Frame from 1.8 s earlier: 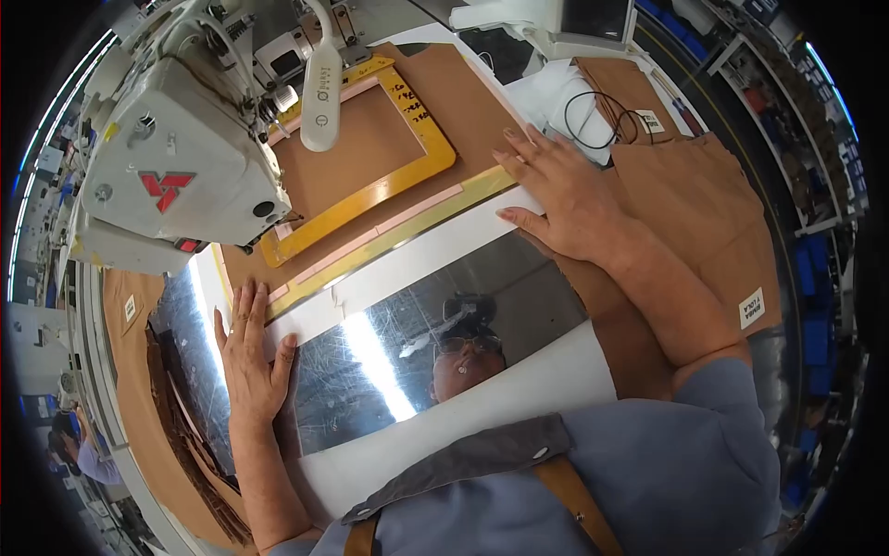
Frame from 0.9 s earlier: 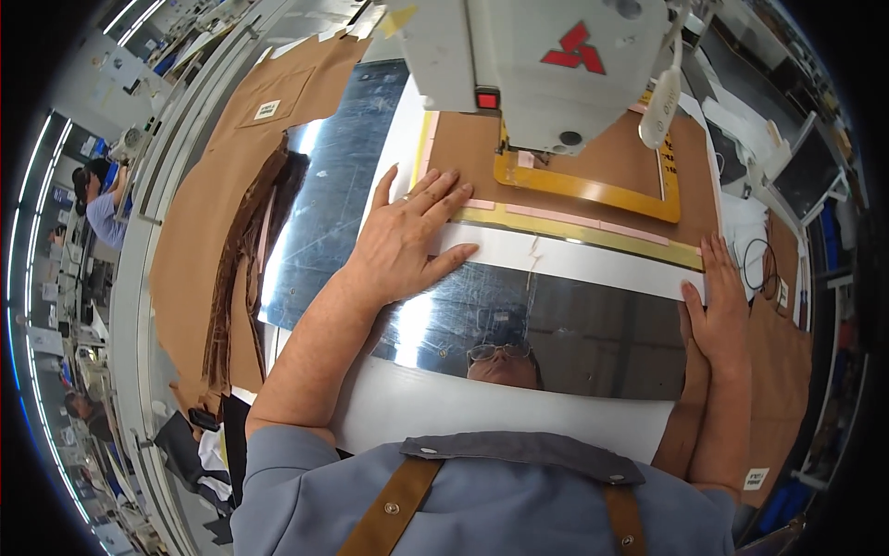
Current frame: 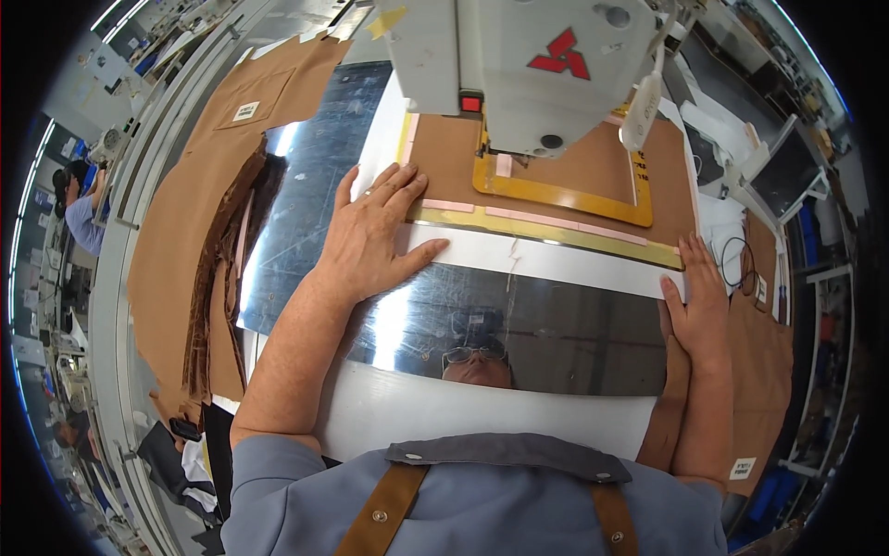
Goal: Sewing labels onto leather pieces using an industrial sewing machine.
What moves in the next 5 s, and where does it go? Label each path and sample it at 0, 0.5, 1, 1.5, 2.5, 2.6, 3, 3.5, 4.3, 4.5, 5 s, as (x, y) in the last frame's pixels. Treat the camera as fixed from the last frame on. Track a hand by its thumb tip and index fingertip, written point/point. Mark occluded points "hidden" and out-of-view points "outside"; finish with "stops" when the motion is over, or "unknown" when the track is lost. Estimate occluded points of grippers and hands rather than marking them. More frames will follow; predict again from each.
small brown pocket piece with white label: (758, 261) (758, 261) (766, 252) (746, 259) (769, 333) (706, 378) (629, 339) (612, 199) (572, 162) (573, 161) (559, 153)
left hand: (440, 246)/(417, 178) (421, 230)/(409, 168) (413, 232)/(418, 201) (414, 225)/(420, 200) (518, 321)/(539, 261) (578, 389)/(603, 307) (576, 341)/(563, 347) (578, 234)/(581, 254) (525, 226)/(517, 180) (527, 228)/(518, 176) (526, 217)/(511, 178)

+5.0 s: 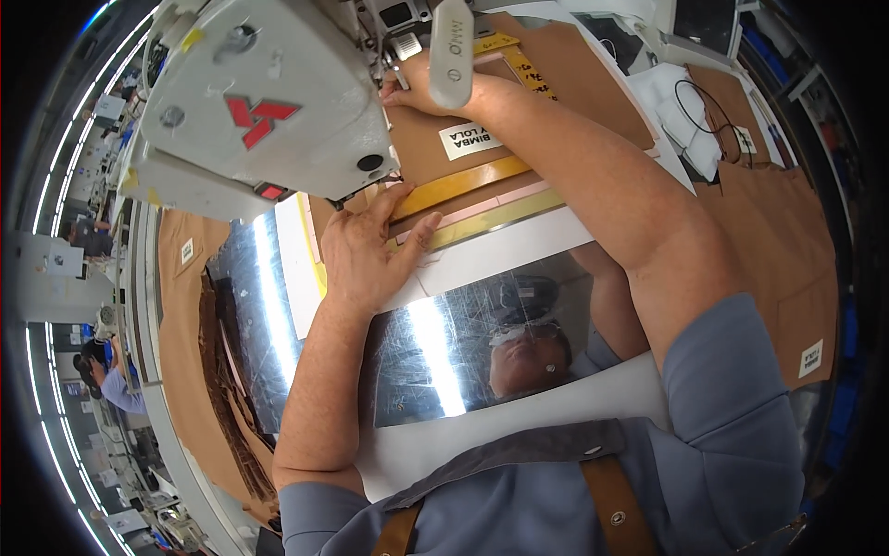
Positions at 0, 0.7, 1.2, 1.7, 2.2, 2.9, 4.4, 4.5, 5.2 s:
small brown pocket piece with white label: (447, 132) (435, 130) (427, 147) (473, 102) (473, 105) (472, 113) (475, 98) (477, 99) (481, 159)
large brown fabric panel: (465, 139) (465, 139) (465, 139) (465, 139) (465, 139) (465, 139) (465, 139) (465, 139) (471, 169)
yellow sewing template frame: (456, 128) (456, 128) (456, 128) (456, 128) (456, 128) (456, 128) (456, 128) (456, 128) (469, 158)
left hand: (437, 223)/(406, 191) (427, 222)/(400, 192) (431, 222)/(405, 192) (429, 220)/(407, 189) (435, 215)/(406, 187) (462, 216)/(422, 175) (456, 208)/(421, 172) (456, 213)/(422, 175) (483, 280)/(441, 223)
right hand: (382, 101)/(387, 89) (364, 90)/(365, 85) (387, 88)/(387, 89) (398, 129)/(391, 114) (394, 147)/(383, 112) (412, 143)/(404, 114) (418, 136)/(408, 115) (415, 137)/(405, 113) (430, 170)/(413, 138)

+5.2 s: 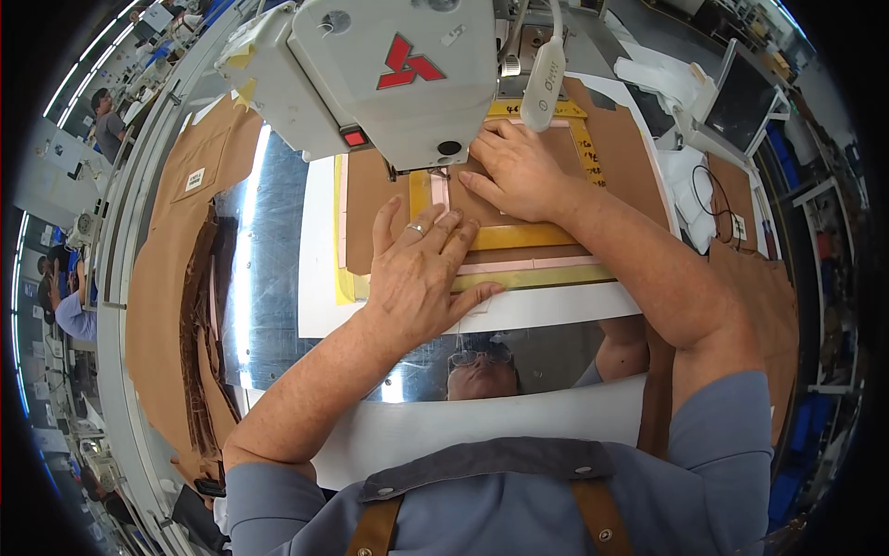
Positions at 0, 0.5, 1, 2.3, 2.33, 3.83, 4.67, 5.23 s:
small brown pocket piece with white label: (514, 181) (515, 200) (515, 227) (514, 231) (513, 231) (534, 229) (522, 229) (508, 229)
large brown fabric panel: (500, 188) (498, 208) (496, 231) (494, 241) (494, 241) (506, 239) (499, 239) (495, 239)
yellow sewing template frame: (507, 177) (508, 201) (508, 227) (507, 231) (506, 231) (513, 230) (513, 230) (506, 230)
left hand: (494, 285)/(471, 225) (491, 331)/(476, 259) (490, 361)/(477, 287) (466, 257)/(449, 194) (466, 258)/(450, 194) (551, 265)/(537, 184) (519, 265)/(502, 192) (509, 265)/(489, 196)
right hand: (468, 177)/(460, 143) (471, 209)/(460, 168) (476, 241)/(467, 198) (545, 231)/(554, 194) (545, 233)/(556, 195) (573, 170)/(579, 162) (560, 177)/(563, 172) (517, 239)/(533, 183)

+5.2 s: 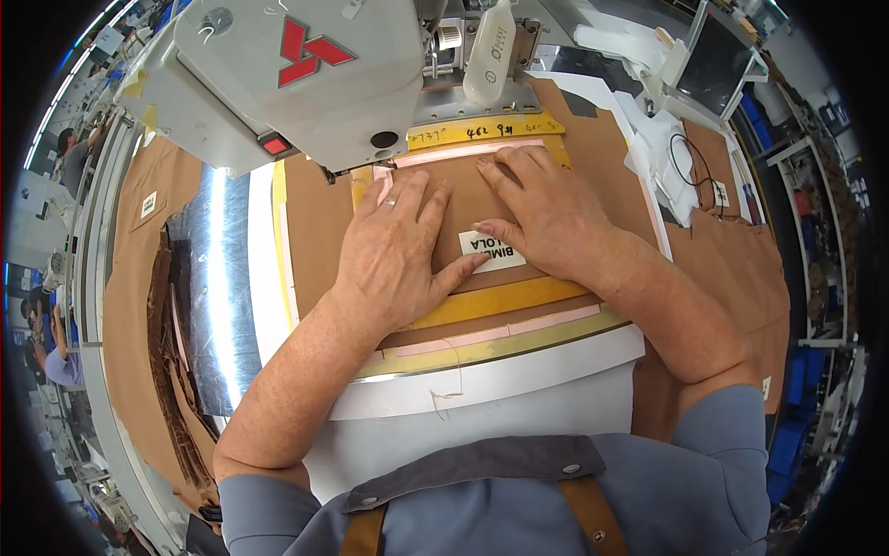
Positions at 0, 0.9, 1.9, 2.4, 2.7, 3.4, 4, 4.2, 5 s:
small brown pocket piece with white label: (468, 218) (453, 222) (405, 231) (375, 239) (363, 243) (344, 255) stops
large brown fabric panel: (461, 225) (446, 229) (405, 239) (383, 242) (371, 246) (355, 259) stops
yellow sewing template frame: (468, 218) (453, 222) (401, 232) (372, 239) (349, 245) (337, 251) stops
left hand: (473, 258)/(444, 185) (441, 263)/(413, 194) (376, 267)/(348, 206) (364, 267)/(338, 194) (373, 257)/(342, 187) (394, 239)/(392, 185) (386, 229)/(396, 178) (386, 228)/(398, 179) (373, 218)/(381, 184)
right hand: (479, 228)/(492, 164) (469, 224)/(478, 163) (472, 225)/(474, 174) (436, 235)/(440, 182) (412, 243)/(419, 189) (423, 239)/(414, 197) (421, 252)/(422, 255) (427, 259)/(430, 261) (419, 212)/(419, 209)

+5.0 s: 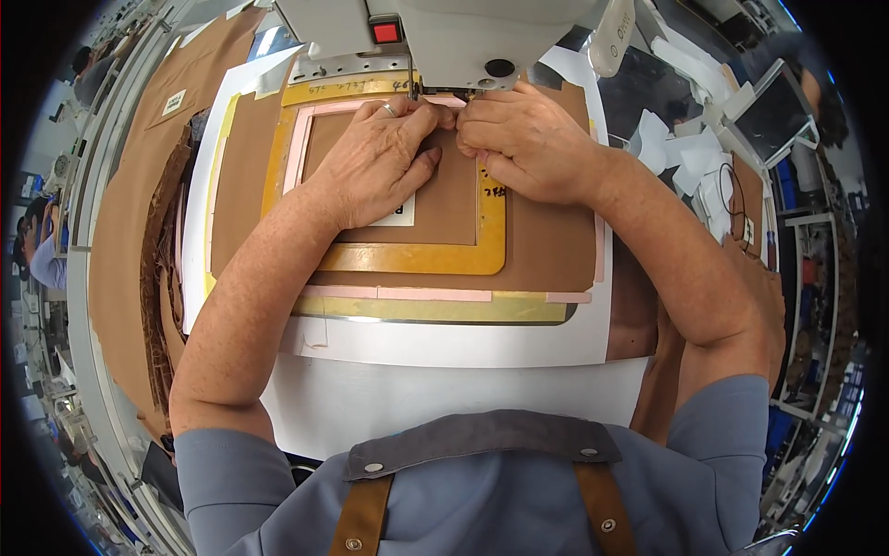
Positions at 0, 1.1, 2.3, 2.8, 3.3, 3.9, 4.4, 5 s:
small brown pocket piece with white label: (396, 181) (394, 181) (394, 168) (398, 138) (401, 115) (401, 92) (421, 102) (416, 96)
large brown fabric panel: (406, 188) (405, 186) (405, 174) (409, 143) (406, 124) (415, 102) (425, 106) (433, 108)
yellow sewing template frame: (386, 177) (384, 174) (386, 161) (391, 132) (394, 109) (402, 84) (412, 88) (541, 88)
left hand: (431, 152)/(447, 121) (435, 155)/(461, 126) (444, 156)/(468, 117) (430, 110)/(436, 90) (446, 104)/(440, 83) (430, 79)/(427, 67) (383, 99)/(374, 83) (289, 176)/(284, 143)
right hand: (484, 158)/(483, 155) (490, 242)/(479, 232) (481, 239)/(479, 227) (485, 218)/(477, 197) (485, 180)/(482, 155) (498, 159)/(499, 121) (502, 167)/(498, 129) (594, 158)/(607, 130)

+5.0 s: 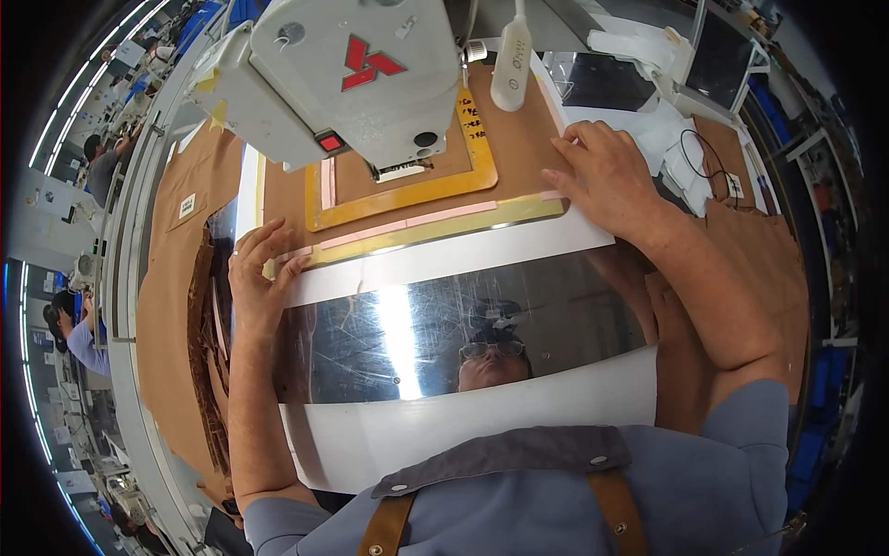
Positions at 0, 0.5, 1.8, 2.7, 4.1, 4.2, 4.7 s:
small brown pocket piece with white label: (389, 167) (389, 167) (521, 312) (784, 326) (789, 336) stops
large brown fabric panel: (406, 174) (480, 139) (508, 311) (717, 315) (739, 323) stops
left hand: (301, 259)/(290, 232) (366, 225)/(359, 193) (400, 418)/(346, 353) (383, 404)/(341, 353) (494, 265)/(497, 221) (484, 256)/(497, 220) (426, 239)/(434, 215)
right hand: (554, 176)/(559, 145) (612, 160)/(618, 143) (654, 276)/(659, 252) (811, 288)/(819, 277) (506, 243)/(515, 246) (506, 245)/(514, 245) (534, 223)/(523, 212)

